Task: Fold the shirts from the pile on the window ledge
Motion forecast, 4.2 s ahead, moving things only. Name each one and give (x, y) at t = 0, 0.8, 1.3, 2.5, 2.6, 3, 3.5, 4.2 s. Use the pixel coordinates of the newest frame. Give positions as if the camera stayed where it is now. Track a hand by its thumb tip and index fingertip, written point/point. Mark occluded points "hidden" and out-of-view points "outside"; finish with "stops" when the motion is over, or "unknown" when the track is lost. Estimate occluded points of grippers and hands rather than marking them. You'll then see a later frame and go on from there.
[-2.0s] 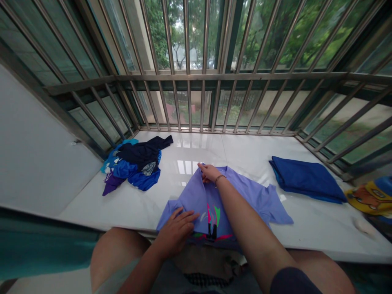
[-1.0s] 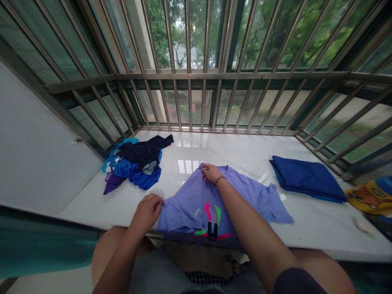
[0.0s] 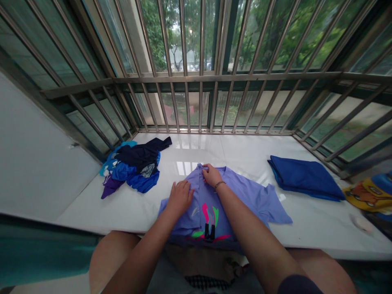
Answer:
lavender printed T-shirt: (218, 207) (218, 207) (217, 208) (211, 208) (207, 207) stops
left hand: (192, 189)/(191, 182) (192, 171)/(183, 162) (169, 204)/(165, 192) (186, 202)/(181, 188) (183, 199)/(179, 187) (221, 178)/(221, 171) (220, 176)/(219, 168) (218, 175)/(219, 170)
right hand: (202, 170)/(202, 168) (203, 171)/(202, 172) (203, 171)/(202, 172) (232, 176)/(230, 173) (247, 183)/(246, 177) (253, 187)/(254, 187) (264, 182)/(265, 186) (227, 173)/(227, 174)

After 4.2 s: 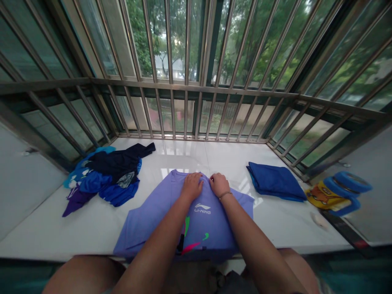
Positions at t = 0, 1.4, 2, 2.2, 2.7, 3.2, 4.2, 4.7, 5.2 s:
left hand: (201, 182)/(203, 176) (200, 179)/(199, 173) (197, 179)/(200, 177) (197, 177)/(199, 175) (201, 181)/(201, 173) (201, 181)/(202, 173) (199, 178)/(200, 177) (203, 172)/(201, 171) (200, 173)/(200, 173)

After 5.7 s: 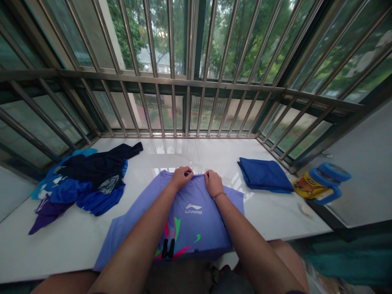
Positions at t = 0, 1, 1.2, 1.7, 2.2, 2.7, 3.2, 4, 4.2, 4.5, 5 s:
right hand: (205, 174)/(205, 176) (207, 175)/(209, 177) (213, 177)/(216, 179) (237, 194)/(239, 195) (233, 193)/(234, 195) (246, 196)/(248, 201) (247, 192)/(247, 197) (248, 195)/(248, 196) (249, 195)/(247, 197) (247, 192)/(247, 194) (240, 192)/(239, 191)

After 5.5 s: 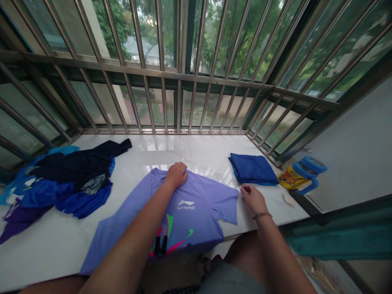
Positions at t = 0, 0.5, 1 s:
right hand: (242, 189)/(240, 190) (235, 213)/(237, 219) (236, 201)/(239, 198)

